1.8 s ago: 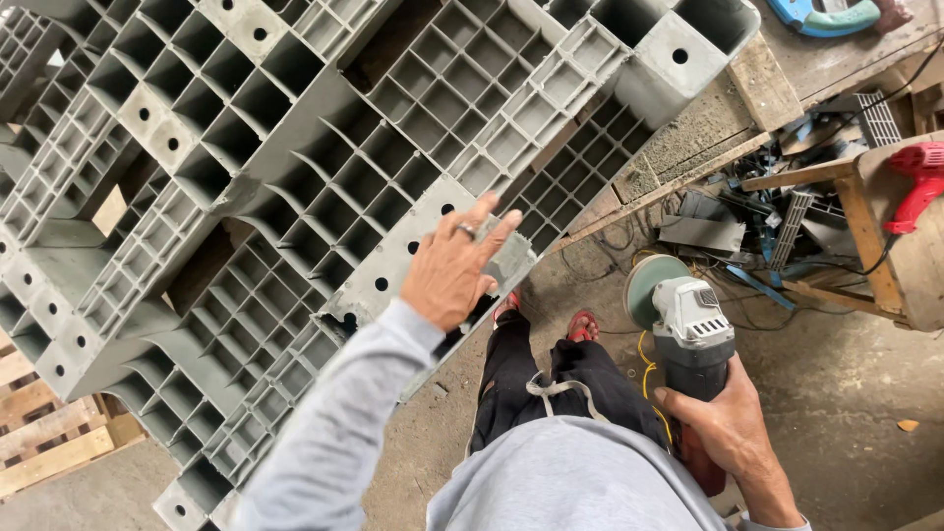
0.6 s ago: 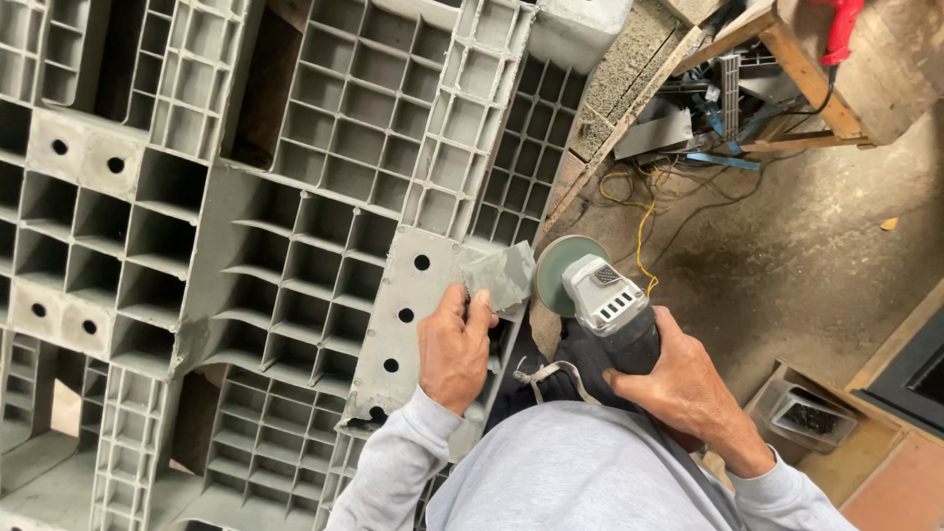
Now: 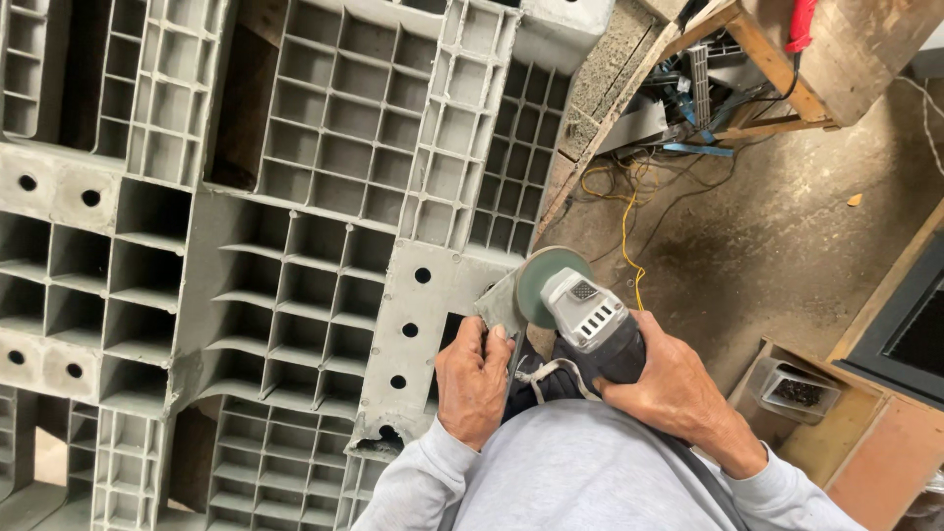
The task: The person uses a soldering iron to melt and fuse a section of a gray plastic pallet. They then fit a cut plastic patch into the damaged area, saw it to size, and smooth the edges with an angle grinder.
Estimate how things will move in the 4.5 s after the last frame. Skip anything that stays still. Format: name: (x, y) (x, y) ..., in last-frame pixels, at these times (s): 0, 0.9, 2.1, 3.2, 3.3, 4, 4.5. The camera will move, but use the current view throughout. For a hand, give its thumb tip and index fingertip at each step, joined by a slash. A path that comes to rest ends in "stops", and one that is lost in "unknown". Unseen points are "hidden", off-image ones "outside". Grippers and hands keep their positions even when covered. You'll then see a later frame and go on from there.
angle grinder: (597, 330) (600, 317) (597, 330) (602, 341) (601, 343) (621, 338) (618, 336)

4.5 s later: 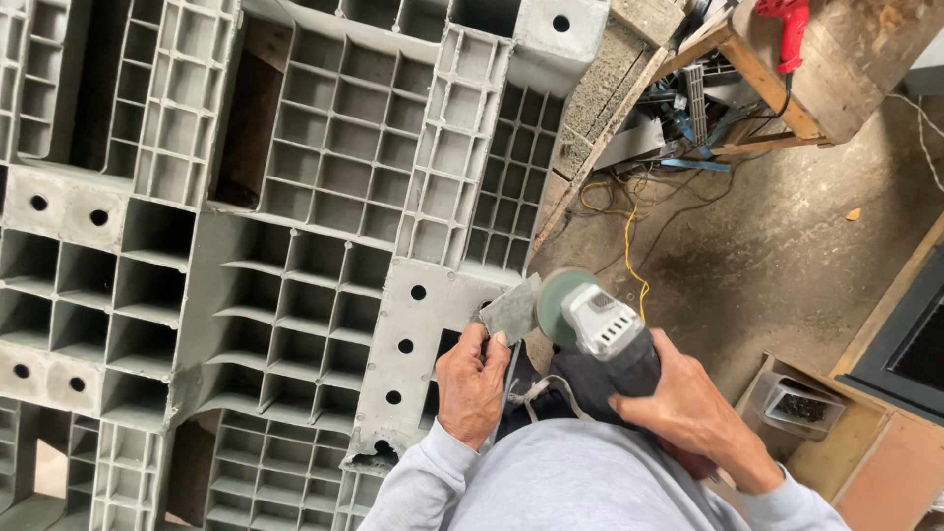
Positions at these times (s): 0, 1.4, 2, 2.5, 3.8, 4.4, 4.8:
angle grinder: (621, 347) (654, 332) (672, 326) (783, 288) (917, 247) (928, 136) (869, 108)
small gray plastic patch: (510, 310) (455, 314) (436, 326) (436, 326) hidden hidden hidden
left hand: (501, 333)/(490, 357) (460, 358)/(443, 325) (484, 337)/(425, 316) (735, 445)/(723, 372) (855, 319)/(791, 241) (905, 193)/(891, 139) (841, 137)/(844, 110)
right hand: (613, 399)/(630, 335) (640, 390)/(655, 329) (653, 384)/(667, 327) (757, 311)/(723, 292) (927, 249)/(890, 242) (924, 136)/(914, 142) (863, 99)/(863, 114)

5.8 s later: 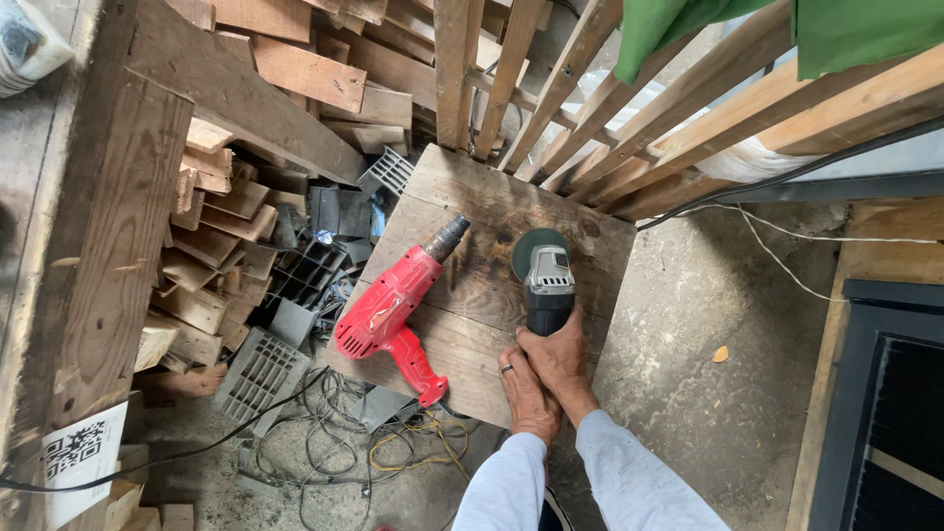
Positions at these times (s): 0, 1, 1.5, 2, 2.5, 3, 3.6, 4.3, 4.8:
angle grinder: (549, 304) (557, 299) (547, 297) (543, 300) (551, 274) hidden hidden hidden hidden
left hand: (558, 368)/(525, 338) (555, 374)/(530, 342) (552, 372)/(525, 341) (550, 378)/(518, 349) (545, 405)/(515, 364) outside outside outside outside
right hand: (522, 328)/(555, 309) (528, 320)/(567, 301) (527, 319)/(562, 302) (514, 328)/(550, 307) (528, 303)/(564, 293) (465, 434)/(469, 407) outside outside unknown

